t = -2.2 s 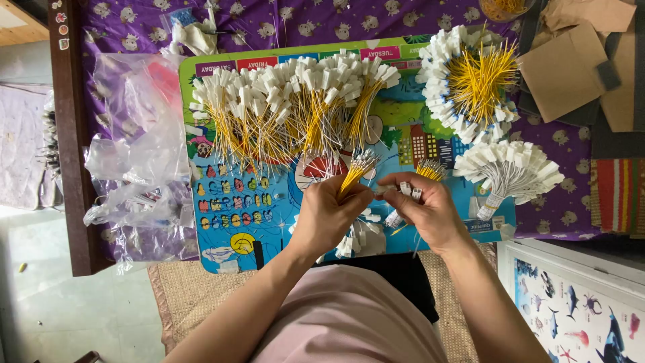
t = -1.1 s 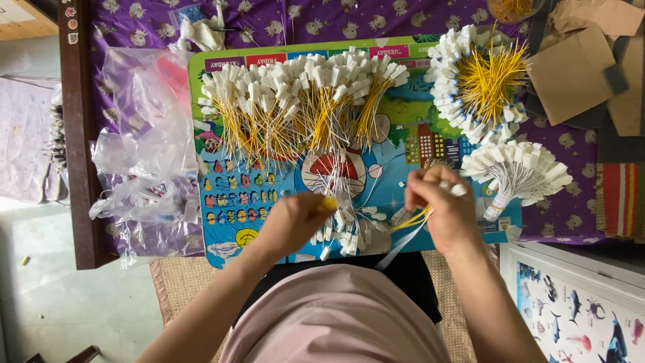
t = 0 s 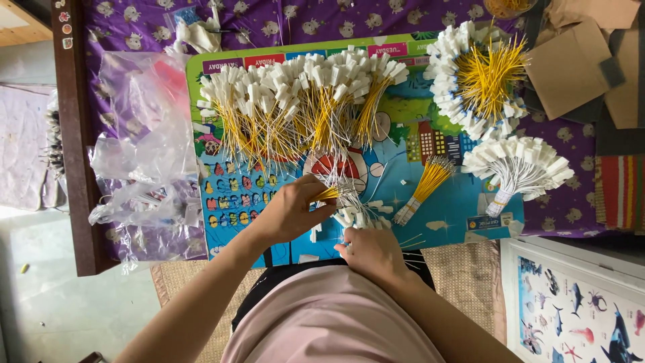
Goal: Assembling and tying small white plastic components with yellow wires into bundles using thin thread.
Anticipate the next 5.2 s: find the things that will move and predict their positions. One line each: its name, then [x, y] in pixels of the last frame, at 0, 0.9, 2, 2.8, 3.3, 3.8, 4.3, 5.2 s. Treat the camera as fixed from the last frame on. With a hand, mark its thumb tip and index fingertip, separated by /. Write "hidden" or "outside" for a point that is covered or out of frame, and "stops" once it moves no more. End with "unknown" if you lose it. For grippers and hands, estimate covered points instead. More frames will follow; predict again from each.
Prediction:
loose bunch of yellow wires with metal tips: [328, 194] [310, 165] [367, 205] [380, 205] [379, 197] [368, 193] [332, 183] [340, 196]
bunch of yellow and white wires with white connectors: [382, 231] [392, 233] [430, 214] [433, 211] [428, 213] [420, 209] [434, 196] [375, 215]
left hand: [335, 206]/[331, 205] [332, 174]/[333, 177] [372, 215]/[363, 217] [388, 213]/[381, 219] [389, 208]/[380, 212] [377, 204]/[366, 211] [346, 186]/[350, 197] [357, 212]/[351, 219]
right hand: [341, 246]/[349, 242] [364, 224]/[357, 222] [392, 219]/[382, 205] [399, 204]/[387, 204] [391, 205]/[384, 204] [385, 199]/[377, 195] [416, 168]/[415, 187] [370, 225]/[376, 217]

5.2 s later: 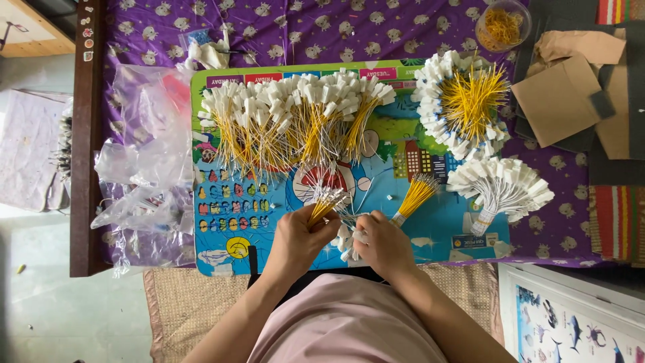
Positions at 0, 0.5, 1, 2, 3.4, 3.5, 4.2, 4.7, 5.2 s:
loose bunch of yellow wires with metal tips: [321, 209] [324, 211] [345, 215] [342, 216] [337, 213] [334, 207] [318, 166] [357, 175] [293, 141]
bunch of yellow and white wires with white connectors: [361, 232] [365, 228] [402, 221] [401, 216] [394, 216] [391, 211] [382, 240] [376, 220] [374, 139]
left hand: [338, 225]/[331, 231] [341, 225]/[332, 233] [346, 223]/[347, 217] [352, 226]/[346, 226] [348, 220]/[343, 218] [356, 213]/[342, 220] [326, 172]/[340, 177] [360, 181]/[365, 193] [305, 148]/[323, 141]
right hand: [355, 241]/[361, 233] [354, 227]/[353, 221] [377, 217]/[368, 224] [375, 212]/[369, 223] [371, 209]/[359, 207] [367, 203]/[361, 204] [375, 175]/[356, 170] [353, 220]/[354, 220] [353, 141]/[360, 138]

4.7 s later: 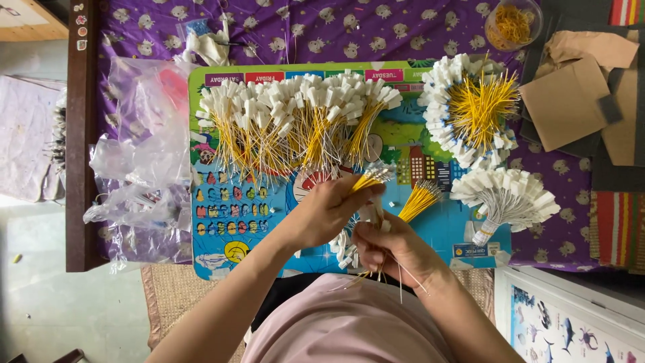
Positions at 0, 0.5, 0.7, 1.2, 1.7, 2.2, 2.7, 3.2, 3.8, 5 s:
loose bunch of yellow wires with metal tips: [365, 182] [299, 143] [289, 161] [259, 181] [329, 238] [275, 219] [262, 214] [308, 181] [288, 205] [266, 214]
bunch of yellow and white wires with white connectors: [381, 225] [382, 141] [358, 116] [363, 122] hidden hidden hidden hidden hidden hidden
loose pile of white wires with white connectors: [345, 240] [345, 240] [345, 240] [345, 240] [346, 227] [324, 230] [329, 257] [336, 246] [332, 250] [337, 262]
left hand: [369, 188]/[373, 200] [311, 151]/[330, 144] [301, 170]/[318, 162] [275, 180]/[293, 176] [324, 247]/[325, 236] [282, 222]/[277, 243] [269, 220]/[269, 225] [319, 191]/[314, 200] [293, 214]/[293, 224] [291, 215]/[292, 218]
right hand: [358, 225]/[359, 224] [360, 142]/[367, 139] [344, 117]/[353, 108] [388, 172]/[383, 171] [340, 222]/[361, 198] [338, 238]/[329, 220] [292, 206]/[293, 197] [327, 190]/[335, 186] [324, 189]/[331, 200] [300, 201]/[293, 183]

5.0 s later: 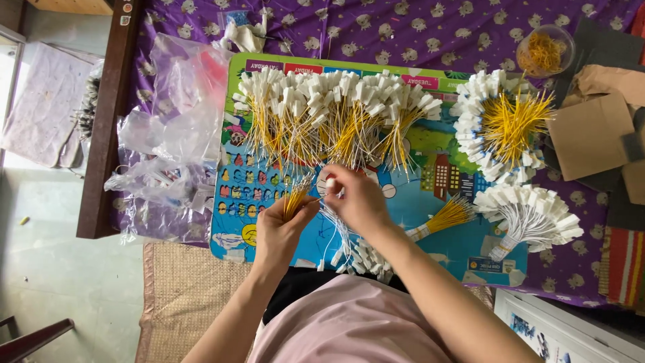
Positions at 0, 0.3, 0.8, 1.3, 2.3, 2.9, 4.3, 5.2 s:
loose bunch of yellow wires with metal tips: [293, 200] [322, 203] [347, 210] [350, 213] [350, 248] [327, 216] [378, 221] [350, 199]
bunch of yellow and white wires with white connectors: [331, 184] [368, 190] [373, 201] [373, 205] [429, 230] [383, 227] [429, 230] [392, 238]
loose pile of white wires with white connectors: [356, 248] [356, 248] [356, 248] [356, 248] [374, 248] [360, 211] [374, 202] [374, 202]
yellow wire bundle with white wrap: [439, 220] [439, 220] [439, 220] [439, 220] [454, 217] [442, 199] stops
left hand: [318, 204]/[318, 207] [339, 210]/[331, 214] [349, 209]/[351, 214] [355, 213]/[356, 212] [333, 241]/[357, 226] [326, 224]/[322, 211] [379, 226]/[379, 228] [368, 214]/[366, 219]
right hand: [325, 193]/[321, 175] [374, 190]/[369, 186] [380, 202]/[370, 196] [378, 207]/[365, 203] [417, 242]/[422, 240] [374, 235]/[379, 222] [397, 234]/[395, 225] [382, 244]/[390, 238]

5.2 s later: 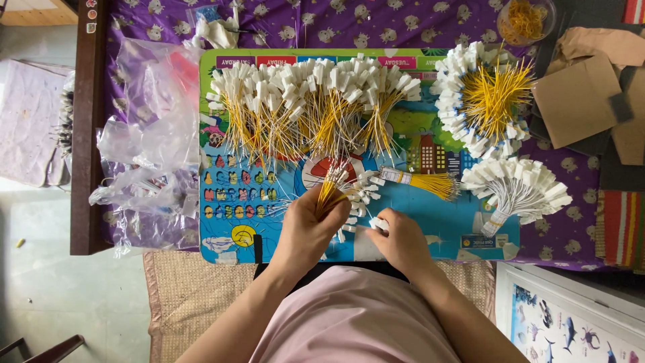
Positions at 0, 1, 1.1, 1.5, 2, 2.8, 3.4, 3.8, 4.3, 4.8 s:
loose bunch of yellow wires with metal tips: [326, 191] [350, 207] [350, 208] [352, 207] [354, 200] [304, 190] [329, 194] [335, 195] [342, 190] [331, 193]
bunch of yellow and white wires with white connectors: [379, 225] [415, 210] [417, 210] [414, 210] [416, 204] [364, 202] [399, 198] [396, 201] [391, 202] [427, 189]
left hand: [347, 204]/[345, 210] [363, 222]/[352, 226] [362, 222]/[351, 226] [365, 220]/[354, 223] [364, 210]/[357, 220] [326, 197]/[327, 202] [337, 203]/[333, 209] [343, 204]/[337, 210] [349, 200]/[347, 202] [318, 240]/[318, 232]
right hand: [369, 232]/[378, 225] [395, 202]/[384, 201] [397, 201]/[386, 201] [394, 203]/[383, 202] [401, 194]/[384, 204] [350, 214]/[357, 209] [375, 200]/[363, 191] [370, 205]/[359, 195] [365, 197]/[351, 194] [394, 187]/[403, 195]

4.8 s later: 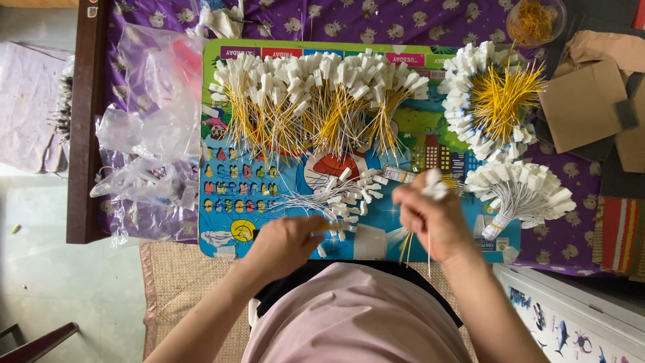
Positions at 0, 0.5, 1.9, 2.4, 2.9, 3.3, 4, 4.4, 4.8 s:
loose bunch of yellow wires with metal tips: [336, 191] [324, 194] [349, 199] [317, 171] [326, 181] [331, 182] [333, 183] [327, 182] [348, 193]
bunch of yellow and white wires with white connectors: [433, 191] [382, 212] [410, 208] [454, 187] [380, 183] [415, 192] [418, 197] [415, 198] [412, 200]
left hand: [320, 237]/[321, 230] [349, 210]/[328, 222] [357, 212]/[342, 228] [327, 173]/[343, 173] [339, 183]/[345, 181] [354, 201]/[349, 205] [357, 194]/[356, 199] [351, 200]/[351, 202] [358, 204]/[349, 212]
right hand: [400, 187]/[409, 195] [347, 217]/[349, 204] [371, 201]/[368, 205] [416, 183]/[428, 185] [369, 186]/[377, 180] [375, 193]/[373, 181] [380, 192]/[378, 187] [382, 194]/[374, 183] [376, 202]/[369, 190]

